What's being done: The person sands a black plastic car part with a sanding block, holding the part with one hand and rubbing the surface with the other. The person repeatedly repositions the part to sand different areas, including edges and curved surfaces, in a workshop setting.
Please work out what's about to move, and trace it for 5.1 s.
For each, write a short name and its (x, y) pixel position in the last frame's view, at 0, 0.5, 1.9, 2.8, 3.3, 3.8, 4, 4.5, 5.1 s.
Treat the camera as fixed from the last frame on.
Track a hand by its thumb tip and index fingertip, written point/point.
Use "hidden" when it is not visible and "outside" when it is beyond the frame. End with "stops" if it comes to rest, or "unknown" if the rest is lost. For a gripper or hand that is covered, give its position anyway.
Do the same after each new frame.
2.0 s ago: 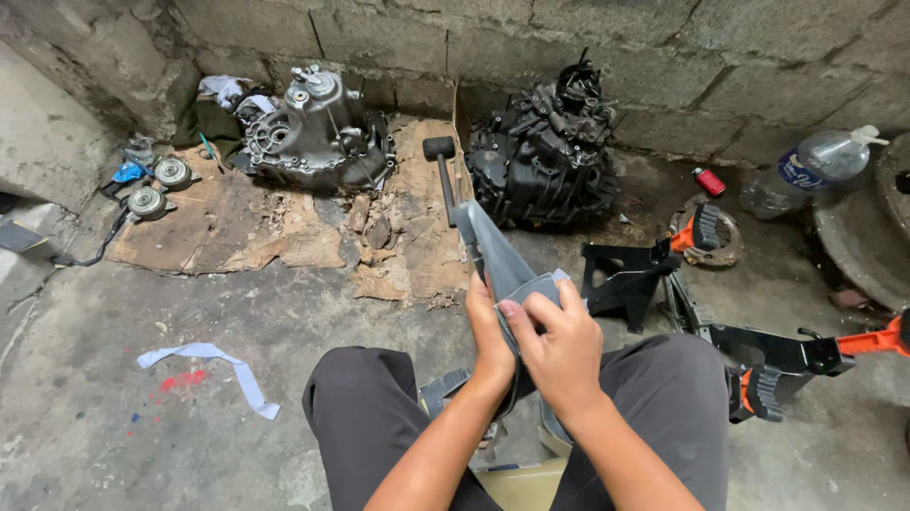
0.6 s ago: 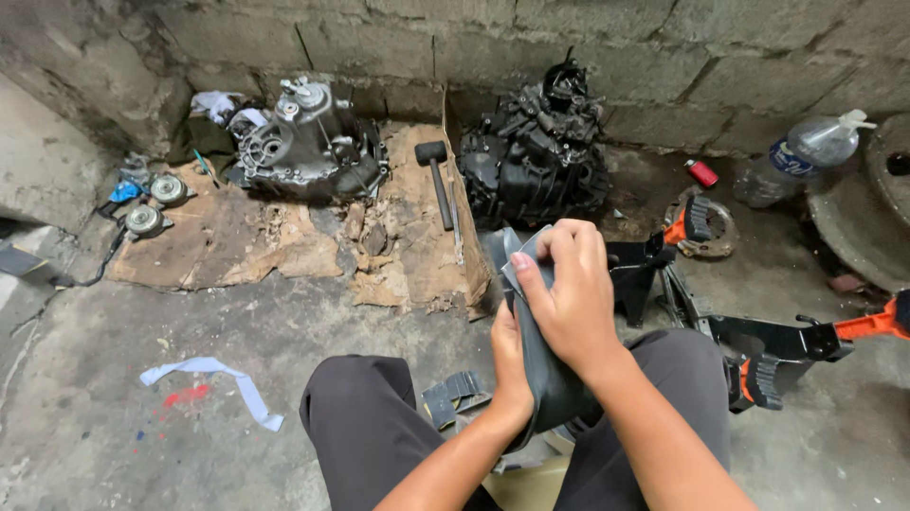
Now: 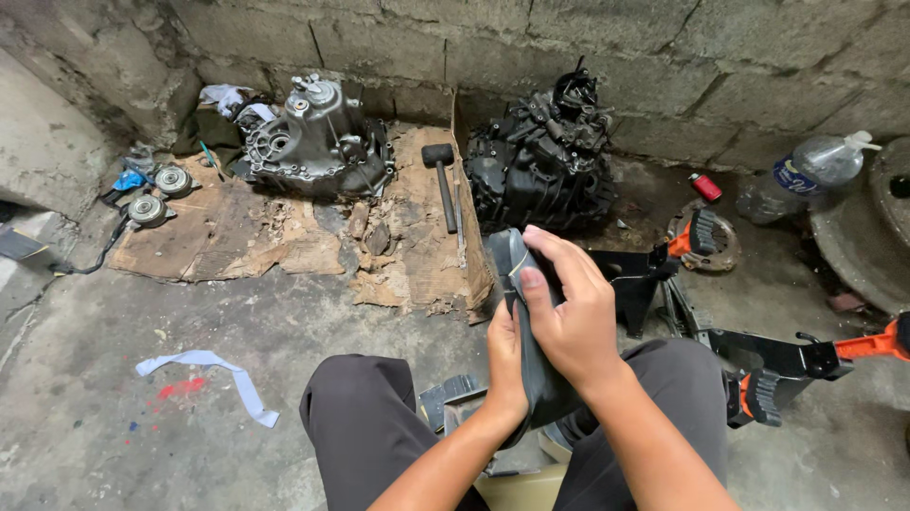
black plastic car mud flap: (537, 352) (512, 287) (544, 396) (476, 305) (571, 414) (608, 491) outside (563, 439) (532, 359)
folded gray sandpaper: (535, 270) (526, 302) (509, 264) (512, 311) (510, 293) hidden hidden hidden (547, 383)
left hand: (529, 302)/(544, 297) (516, 301)/(529, 288) (521, 313)/(547, 300) (433, 274)/(463, 256) (519, 329)/(546, 300) (600, 422)/(638, 414) (589, 429)/(607, 382) (577, 344)/(608, 345) (546, 320)/(557, 310)
right hand: (520, 269)/(530, 236) (508, 310)/(535, 248) (502, 291)/(513, 218) (496, 349)/(509, 290) (514, 333)/(515, 255) (588, 381)/(595, 318) (592, 464)/(596, 395) (584, 396)/(581, 329) (552, 416)/(543, 345)

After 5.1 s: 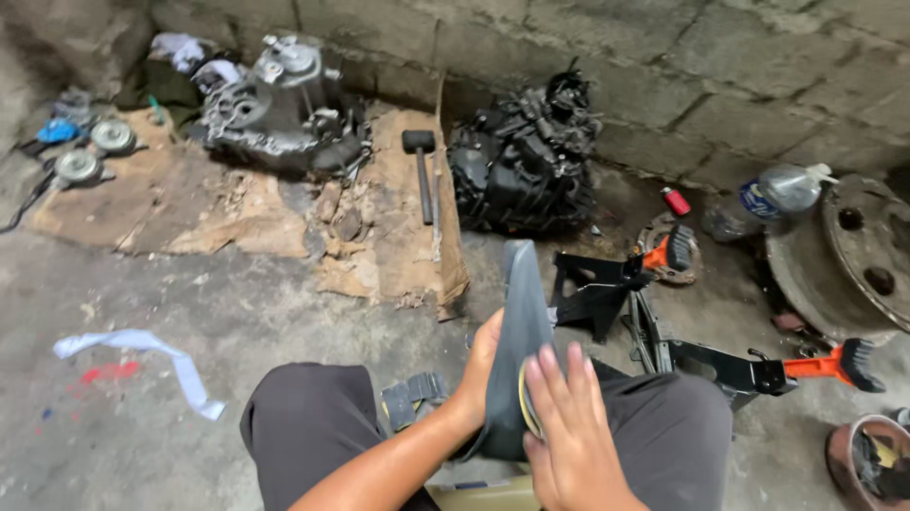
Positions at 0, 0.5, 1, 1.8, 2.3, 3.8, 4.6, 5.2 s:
black plastic car mud flap: (512, 369) (503, 353) (526, 370) (511, 372) (519, 369) (522, 383) (508, 390) (486, 360)
folded gray sandpaper: (530, 397) (526, 371) (574, 342) (543, 360) (572, 378) (562, 319) (544, 308) (528, 371)
left hand: (530, 329)/(541, 319) (518, 317)/(530, 313) (527, 323)/(551, 328) (523, 321)/(539, 316) (523, 325)/(539, 317) (532, 342)/(546, 339) (516, 345)/(527, 336) (507, 342)/(508, 332)
right hand: (531, 431)/(531, 358) (523, 399)/(522, 342) (549, 357)/(574, 315) (549, 364)/(559, 321) (586, 363)/(590, 357) (540, 333)/(577, 333) (522, 325)/(563, 321) (504, 372)/(540, 374)

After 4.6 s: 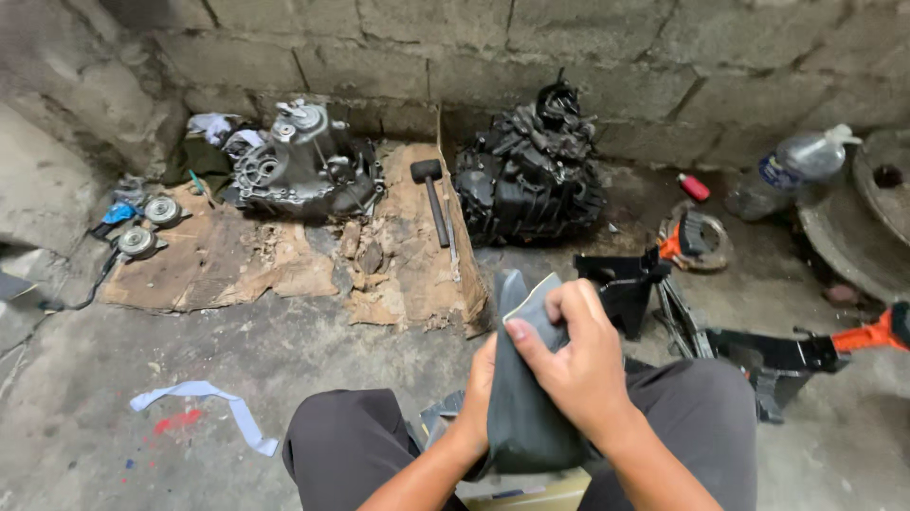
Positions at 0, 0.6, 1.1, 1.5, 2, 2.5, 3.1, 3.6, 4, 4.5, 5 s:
black plastic car mud flap: (520, 395) (496, 368) (513, 392) (528, 400) (505, 373) (493, 360) (510, 371) (533, 384) (523, 375) (536, 385) (536, 391)
folded gray sandpaper: (536, 311) (530, 373) (548, 369) (550, 327) (532, 344) (517, 361) (538, 335) (555, 309) (542, 331) (553, 303) (547, 299)
left hand: (522, 350)/(533, 341) (513, 349)/(514, 339) (532, 366)/(536, 356) (535, 363)/(543, 357) (515, 339)/(520, 334) (505, 333)/(510, 330) (517, 330)/(522, 328) (534, 349)/(542, 347) (521, 332)/(536, 331) (535, 343)/(541, 341) (538, 350)/(547, 350)
right hand: (517, 330)/(556, 321) (507, 376)/(543, 374) (524, 377)/(556, 378) (527, 347)/(562, 345) (510, 357)/(544, 349) (493, 365)/(528, 354) (515, 337)/(549, 335) (538, 318)/(563, 327) (520, 334)/(550, 339) (531, 311)/(566, 321) (528, 317)/(563, 323)

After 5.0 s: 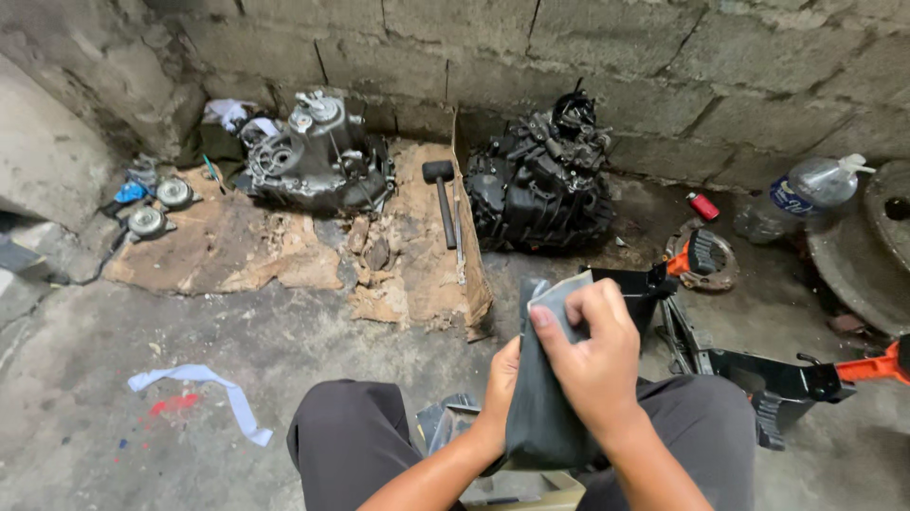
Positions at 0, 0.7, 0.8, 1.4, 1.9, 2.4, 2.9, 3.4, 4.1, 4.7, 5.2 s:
black plastic car mud flap: (540, 395) (490, 358) (521, 385) (500, 360) (516, 383) (537, 397) (519, 357) (480, 286) (484, 278) (482, 310) (479, 303)
folded gray sandpaper: (560, 302) (530, 354) (533, 313) (519, 314) (533, 310) (578, 301) (536, 292) (523, 218) (533, 232) (510, 265) (509, 251)
left hand: (545, 354)/(554, 354) (485, 318)/(497, 323) (512, 334)/(527, 335) (472, 301)/(510, 304) (515, 338)/(528, 342) (542, 357)/(550, 355) (513, 305)/(531, 298) (480, 242)/(492, 239) (473, 222)/(490, 224) (478, 233)/(504, 249) (471, 229)/(500, 250)
right hand: (540, 318)/(575, 327) (506, 360)/(543, 364) (513, 326)/(549, 333) (499, 326)/(531, 329) (512, 325)/(546, 333) (567, 302)/(589, 314) (511, 323)/(544, 286) (537, 192)/(523, 173) (540, 220)/(529, 197) (523, 283)/(491, 252) (512, 273)/(489, 241)

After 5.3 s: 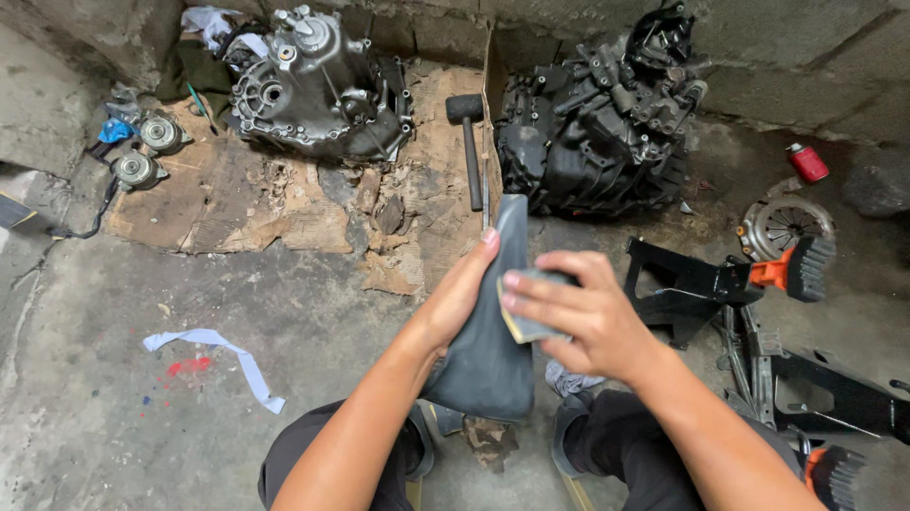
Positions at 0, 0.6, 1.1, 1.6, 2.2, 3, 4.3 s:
black plastic car mud flap: (491, 334) (494, 339) (488, 329) (495, 334) (489, 331) (479, 314) (485, 329)
folded gray sandpaper: (535, 305) (541, 300) (540, 300) (546, 288) (536, 304) (524, 320) (515, 257)
left hand: (487, 233)/(523, 248) (495, 250)/(522, 256) (488, 244)/(514, 247) (502, 252)/(526, 262) (494, 243)/(519, 251) (477, 228)/(503, 235) (485, 224)/(529, 232)
right hand: (542, 338)/(511, 299) (551, 331)/(517, 294) (548, 326)/(515, 294) (546, 317)/(522, 279) (544, 333)/(512, 299) (536, 351)/(498, 313) (521, 287)/(510, 233)

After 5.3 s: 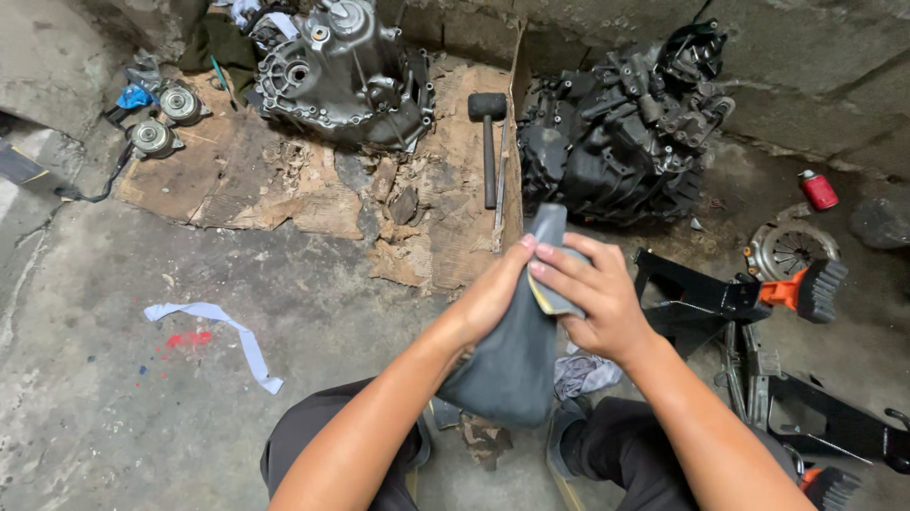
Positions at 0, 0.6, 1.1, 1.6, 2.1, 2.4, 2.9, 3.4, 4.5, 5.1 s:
black plastic car mud flap: (515, 341) (516, 332) (518, 340) (534, 414) (554, 432) (580, 409) (531, 401) (492, 394) (402, 425) (317, 477)
folded gray sandpaper: (556, 284) (562, 282) (547, 294) (591, 365) (614, 384) (637, 369) (578, 372) (528, 400) (417, 359) (265, 382)
left hand: (519, 235)/(549, 243) (515, 234)/(544, 244) (551, 268)/(571, 251) (579, 327)/(611, 305) (611, 348)/(636, 313) (617, 329)/(641, 301) (524, 302)/(571, 300) (474, 302)/(522, 310) (393, 379)/(408, 321) (208, 408)/(231, 353)
right hand: (557, 303)/(533, 264) (552, 312)/(541, 260) (556, 315)/(564, 264) (687, 407)/(772, 322) (814, 476)/(884, 375) (657, 424)/(677, 332) (572, 386)/(604, 348) (522, 452)/(514, 386) outside (795, 474)/(806, 488)

